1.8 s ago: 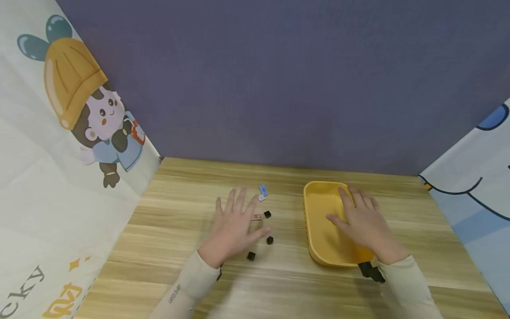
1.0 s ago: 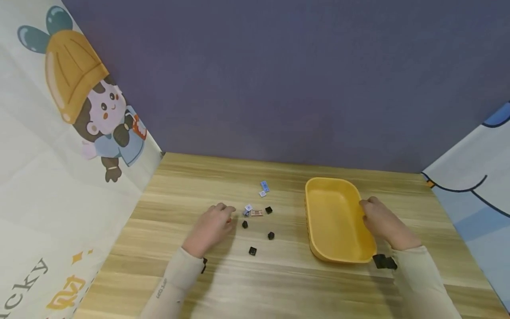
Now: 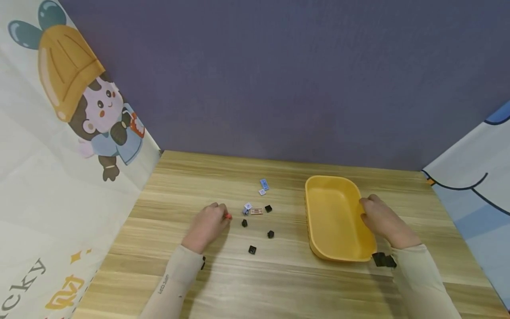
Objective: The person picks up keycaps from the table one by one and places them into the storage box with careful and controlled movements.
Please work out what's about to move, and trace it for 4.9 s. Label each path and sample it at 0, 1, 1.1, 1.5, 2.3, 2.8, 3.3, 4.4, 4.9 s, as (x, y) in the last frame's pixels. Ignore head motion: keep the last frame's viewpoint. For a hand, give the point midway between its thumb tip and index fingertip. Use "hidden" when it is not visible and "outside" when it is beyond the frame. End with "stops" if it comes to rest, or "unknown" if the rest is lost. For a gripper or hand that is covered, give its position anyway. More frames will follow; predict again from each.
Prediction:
red keycap: (229, 216) (310, 212) (315, 214) (322, 220) (337, 232) stops
long pink keycap: (256, 211) (256, 211) (256, 211) (256, 211) (256, 211) (256, 211) (257, 211) (285, 204) (329, 210)
left hand: (230, 220) (311, 215) (315, 217) (321, 217) (279, 206) (259, 209) (255, 212) (283, 206) (324, 213)

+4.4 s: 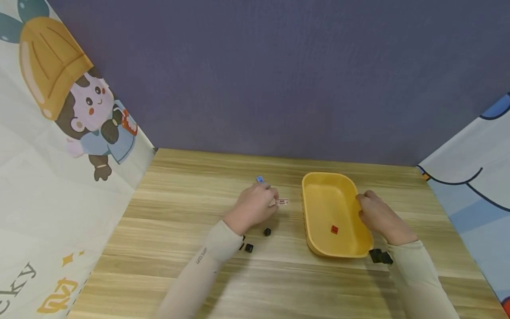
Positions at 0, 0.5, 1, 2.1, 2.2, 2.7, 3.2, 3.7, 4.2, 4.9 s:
long pink keycap: (282, 202) (326, 208) hidden (309, 211) stops
black keycap: (249, 248) (249, 248) (249, 248) (249, 248) (249, 248) (249, 248) (250, 248) (253, 243) (280, 230) (318, 224)
left hand: (280, 204) (321, 210) (325, 213) (262, 234) (258, 239) (249, 250) (251, 249) (252, 250) (280, 235) (319, 229)

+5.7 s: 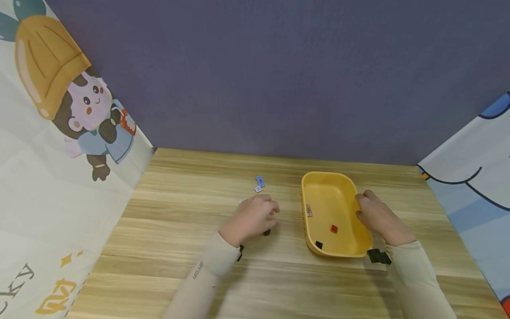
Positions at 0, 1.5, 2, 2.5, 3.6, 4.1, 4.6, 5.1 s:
black keycap: hidden (266, 204) (278, 203) (313, 211) (312, 218) stops
left hand: (282, 219) (266, 210) (278, 206) (312, 217) (284, 218) (268, 232) stops

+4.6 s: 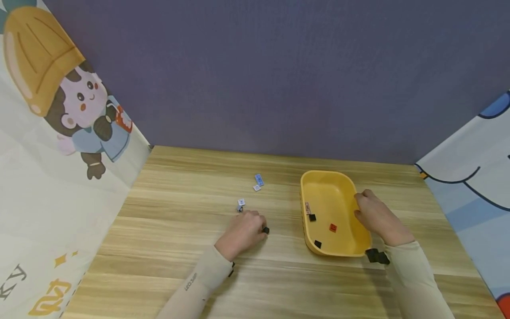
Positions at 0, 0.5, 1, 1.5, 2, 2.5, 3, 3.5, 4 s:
black keycap: (266, 230) (267, 228) (285, 219) (323, 218) (313, 240) stops
left hand: (267, 235) (269, 233) (288, 223) (325, 224) (327, 220) (298, 202) (266, 187) (260, 189) (260, 190)

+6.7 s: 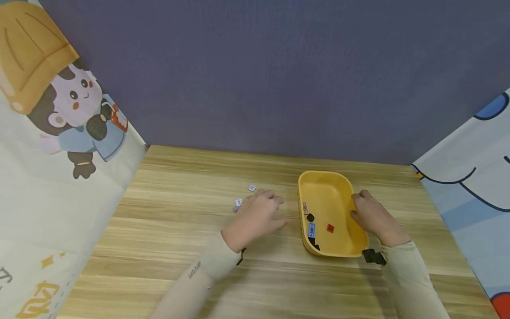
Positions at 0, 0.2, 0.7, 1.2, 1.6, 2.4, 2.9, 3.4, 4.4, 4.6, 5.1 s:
black keycap: hidden hidden (237, 219) (236, 220) (236, 218) (239, 217) (275, 213) (316, 216) (307, 220) stops
left hand: (288, 213) (268, 213) (242, 220) (238, 225) (238, 224) (243, 222) (279, 216) (322, 220) (289, 206) (277, 197) (253, 193)

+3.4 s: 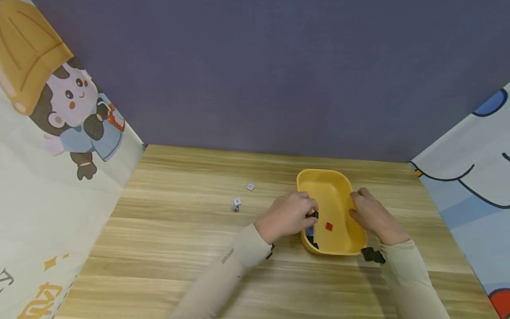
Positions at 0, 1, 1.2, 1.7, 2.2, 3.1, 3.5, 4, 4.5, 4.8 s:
black keycap: (315, 214) (305, 219) stops
small white keycap: (250, 187) (250, 187) (250, 187) (250, 186) (251, 187) (258, 191) (289, 202) (317, 212) hidden hidden
left hand: (320, 219) (287, 204) (275, 196) (251, 192) (249, 193) (259, 194) (289, 205) (316, 217) (309, 216) (281, 212)

